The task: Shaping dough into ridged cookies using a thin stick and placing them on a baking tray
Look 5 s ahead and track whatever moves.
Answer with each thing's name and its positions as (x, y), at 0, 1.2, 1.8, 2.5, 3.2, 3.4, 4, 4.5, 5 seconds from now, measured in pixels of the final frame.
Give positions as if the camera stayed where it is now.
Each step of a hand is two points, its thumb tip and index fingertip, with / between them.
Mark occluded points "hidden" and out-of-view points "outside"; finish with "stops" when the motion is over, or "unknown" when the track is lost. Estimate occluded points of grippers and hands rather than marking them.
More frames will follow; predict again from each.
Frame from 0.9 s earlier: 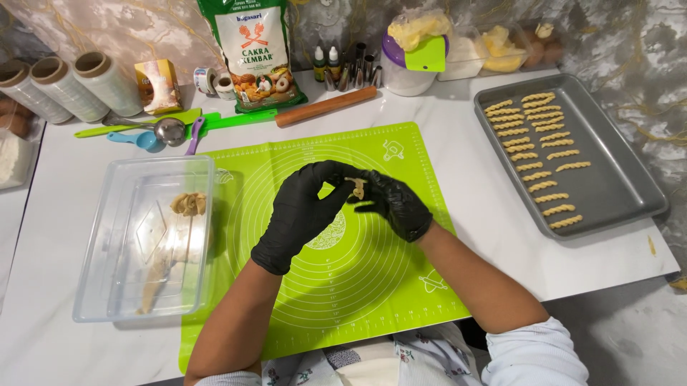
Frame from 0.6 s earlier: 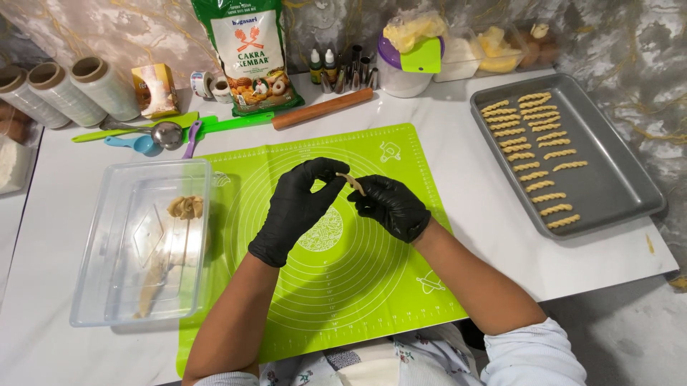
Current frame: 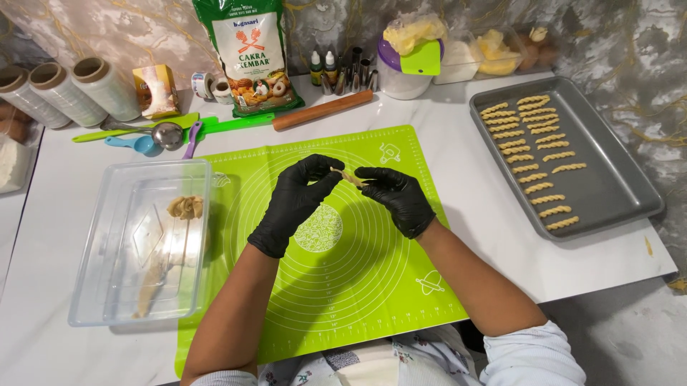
ridged strip of cookie dough: (350, 178) (354, 177) (354, 175) (354, 177) (381, 189) (413, 179) (577, 160) (570, 171) (569, 173)
left hand: (342, 174)/(342, 167) (338, 171)/(339, 160) (329, 173)/(337, 165) (333, 172)/(331, 177) (360, 185)/(367, 195) (357, 192)/(371, 189) stops
right hand: (362, 188)/(364, 169) (365, 183)/(366, 172) (368, 179)/(368, 169) (369, 179)/(370, 169) (395, 180)/(390, 174) (424, 170)/(419, 164) (581, 152)/(580, 146) (573, 166)/(580, 161) (576, 167)/(585, 165)

